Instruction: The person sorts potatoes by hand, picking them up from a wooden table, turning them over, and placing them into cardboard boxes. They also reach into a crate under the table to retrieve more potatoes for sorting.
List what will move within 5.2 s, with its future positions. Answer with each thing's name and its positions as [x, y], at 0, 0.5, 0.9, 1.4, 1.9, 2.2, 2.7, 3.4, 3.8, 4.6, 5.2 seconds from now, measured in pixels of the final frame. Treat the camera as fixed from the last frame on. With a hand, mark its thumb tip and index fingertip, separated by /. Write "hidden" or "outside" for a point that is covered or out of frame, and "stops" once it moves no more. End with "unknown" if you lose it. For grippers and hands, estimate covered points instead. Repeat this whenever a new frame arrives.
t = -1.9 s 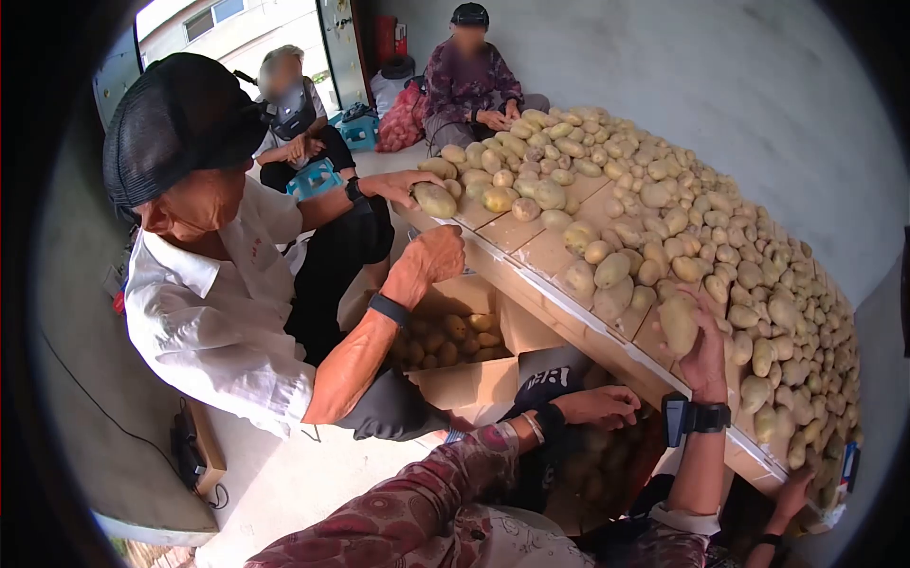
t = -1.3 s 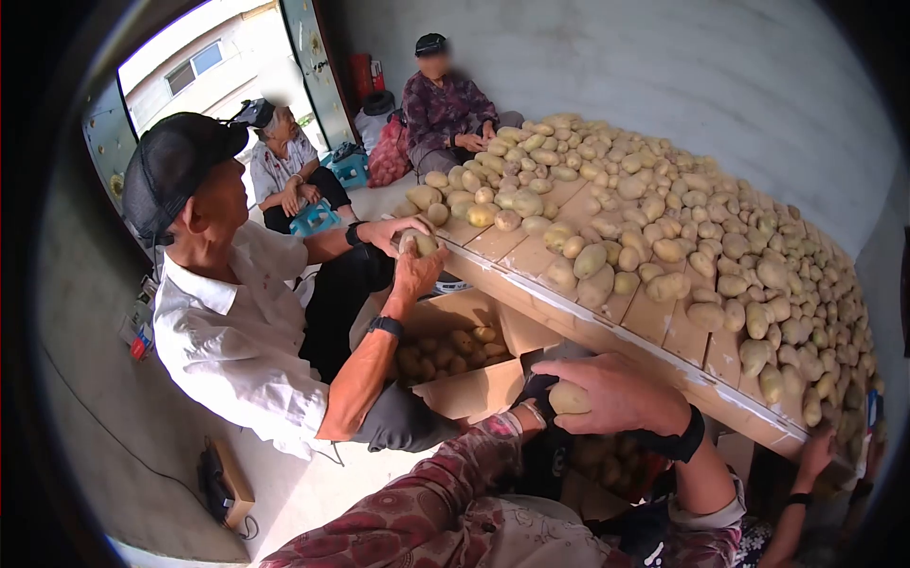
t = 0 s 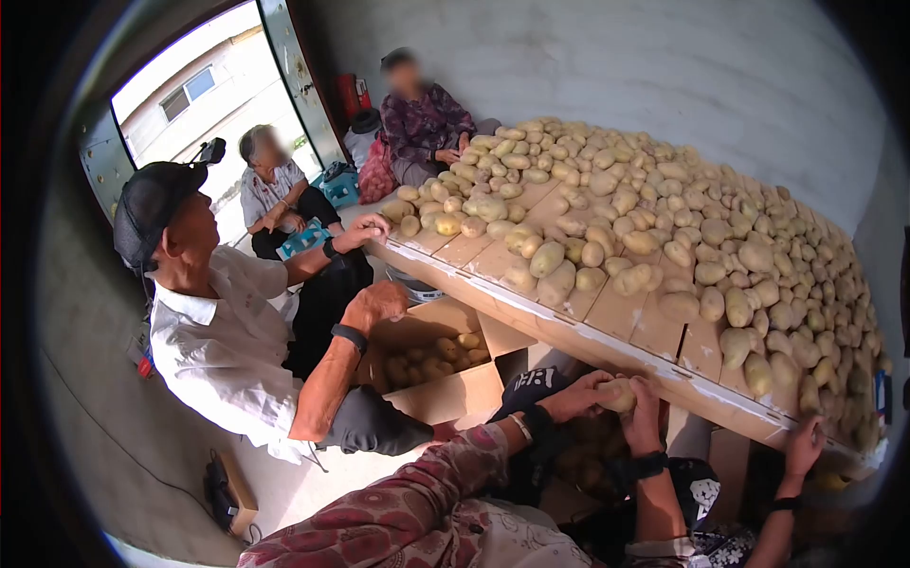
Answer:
smooth oval potato: [616, 396] [625, 390] [609, 386] [620, 377] [605, 392] [602, 390] [614, 392] [621, 402] [615, 396] [617, 349] [610, 374]
left hand: [617, 388]/[619, 385] [615, 379]/[624, 366] [605, 360]/[620, 378] [608, 357]/[624, 377] [607, 367]/[623, 376] [601, 373]/[614, 377] [602, 412]/[617, 380] [615, 410]/[632, 390] [617, 358]/[634, 356] [603, 326]/[627, 340] [591, 347]/[603, 352]
right hand: [644, 383]/[639, 377] [641, 371]/[635, 371] [623, 359]/[624, 353] [616, 374]/[621, 359] [728, 384]/[709, 374] [632, 361]/[604, 359] [643, 367]/[622, 364] [817, 427]/[814, 415] [641, 379]/[626, 368] [661, 346]/[648, 342] [625, 349]/[611, 352]

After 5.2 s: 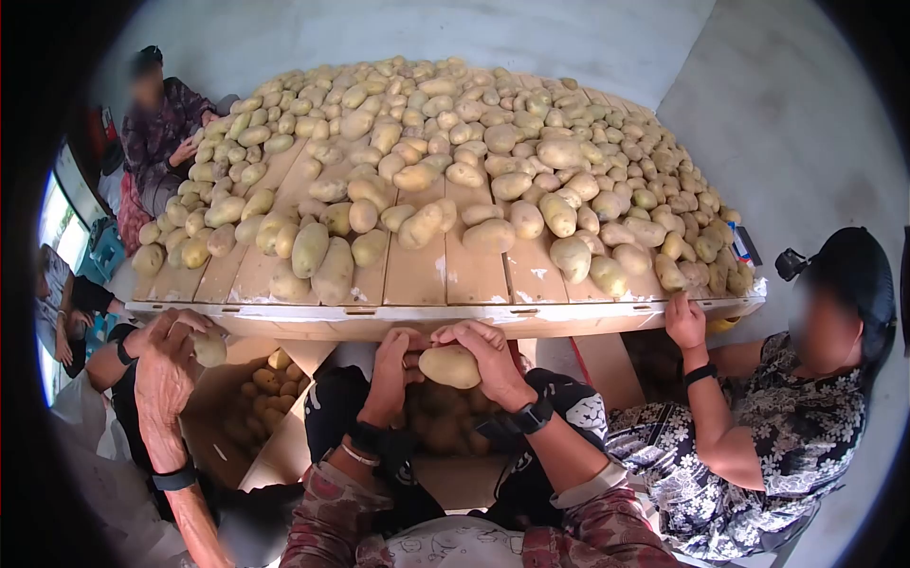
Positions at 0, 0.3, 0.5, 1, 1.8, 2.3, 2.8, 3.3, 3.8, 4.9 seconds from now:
smooth oval potato: [451, 366] [450, 366] [457, 362] [453, 365] [447, 369] [471, 376] [447, 356] [530, 352] hidden hidden
long tan potato: [488, 237] [488, 237] [488, 237] [488, 237] [488, 237] [488, 237] [488, 237] [488, 237] [488, 237] [460, 282]
left hand: [411, 340]/[427, 338] [435, 342]/[468, 352] [443, 347]/[467, 348] [451, 371]/[459, 348] [427, 338]/[439, 347] [456, 342]/[482, 359] [420, 333]/[442, 332] [376, 327]/[376, 323] [391, 332]/[392, 328] [394, 332]/[394, 327]
right hand: [454, 330]/[440, 340] [459, 329]/[445, 337] [504, 309]/[482, 311] [457, 383]/[406, 400] [467, 345]/[435, 356] [476, 343]/[461, 355] [477, 330]/[446, 347] [533, 334]/[527, 325] [550, 310]/[545, 303] [450, 283]/[471, 261]

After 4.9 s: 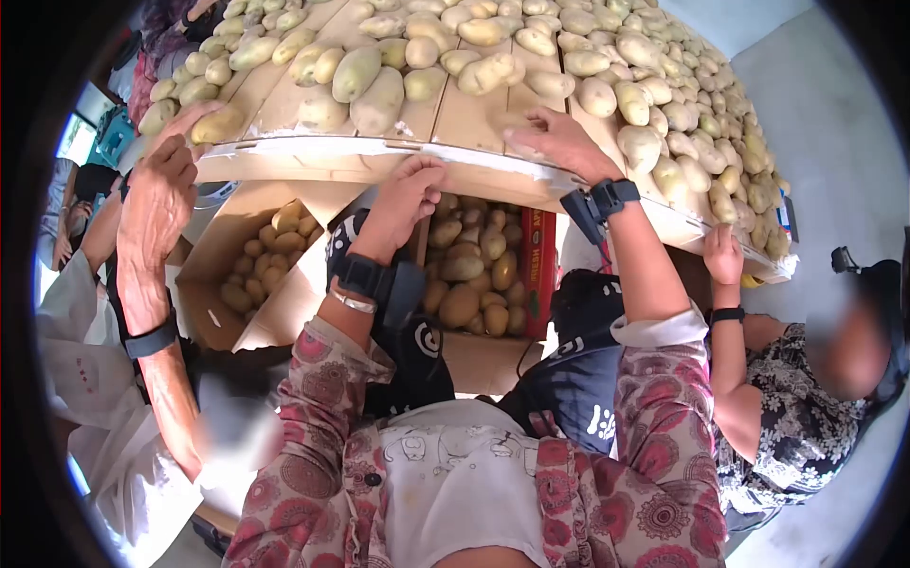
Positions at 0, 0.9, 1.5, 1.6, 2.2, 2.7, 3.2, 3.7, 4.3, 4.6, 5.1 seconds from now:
long tan potato: [522, 135] [558, 202] [499, 199] [510, 211] [510, 262] hidden hidden hidden hidden hidden hidden
knobby potato: [491, 74] [491, 74] [491, 74] [491, 74] [491, 74] [491, 74] [491, 74] [484, 80] [486, 115] [504, 146] [541, 151]
small oval potato: hidden hidden [463, 61] [463, 61] [463, 61] [463, 61] [463, 61] [455, 59] [477, 74] [491, 96] [580, 132]
left hand: [440, 168]/[441, 164] [501, 187]/[508, 201] [494, 167]/[519, 184] [501, 176]/[521, 189] [446, 167]/[447, 169] [445, 168]/[448, 168] [455, 171]/[458, 173] [457, 178]/[459, 179] [478, 183]/[483, 166] [502, 183]/[494, 143] [547, 194]/[516, 150]
right hand: [515, 128]/[538, 115] [584, 180]/[562, 162] [554, 189]/[519, 194] [552, 189]/[512, 196] [505, 260]/[519, 235] [489, 254]/[492, 246] [505, 209]/[497, 194] [450, 54]/[478, 56] [462, 93]/[500, 79] [479, 116]/[507, 99] [567, 145]/[596, 127]

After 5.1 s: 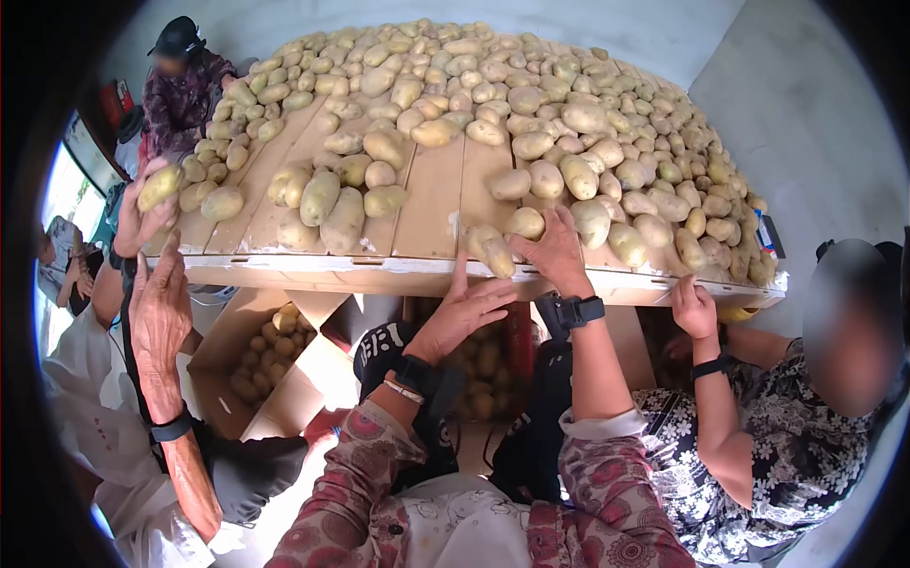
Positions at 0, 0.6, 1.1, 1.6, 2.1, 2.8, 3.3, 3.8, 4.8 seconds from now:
knobby potato: [489, 250] [451, 236] stops
small oval potato: [525, 223] [506, 222] [481, 213] [488, 236] stops
plump yellow potato: hidden hidden hidden [518, 208] [546, 204] [444, 363] [488, 348] [457, 339] hidden
left hand: [489, 295]/[464, 254] [515, 310]/[511, 258] [484, 287]/[470, 244] [466, 276]/[444, 236] [481, 292]/[472, 255] [440, 322]/[469, 334] [462, 336]/[476, 323] [440, 314]/[477, 322] [387, 317]/[431, 310]
right hand: [511, 240]/[539, 214] [502, 240]/[531, 218] [480, 224]/[504, 205] [506, 216]/[518, 207] [542, 209]/[539, 192] [449, 343]/[447, 310] [520, 321]/[490, 323] [597, 299]/[564, 283] [476, 350]/[469, 345]

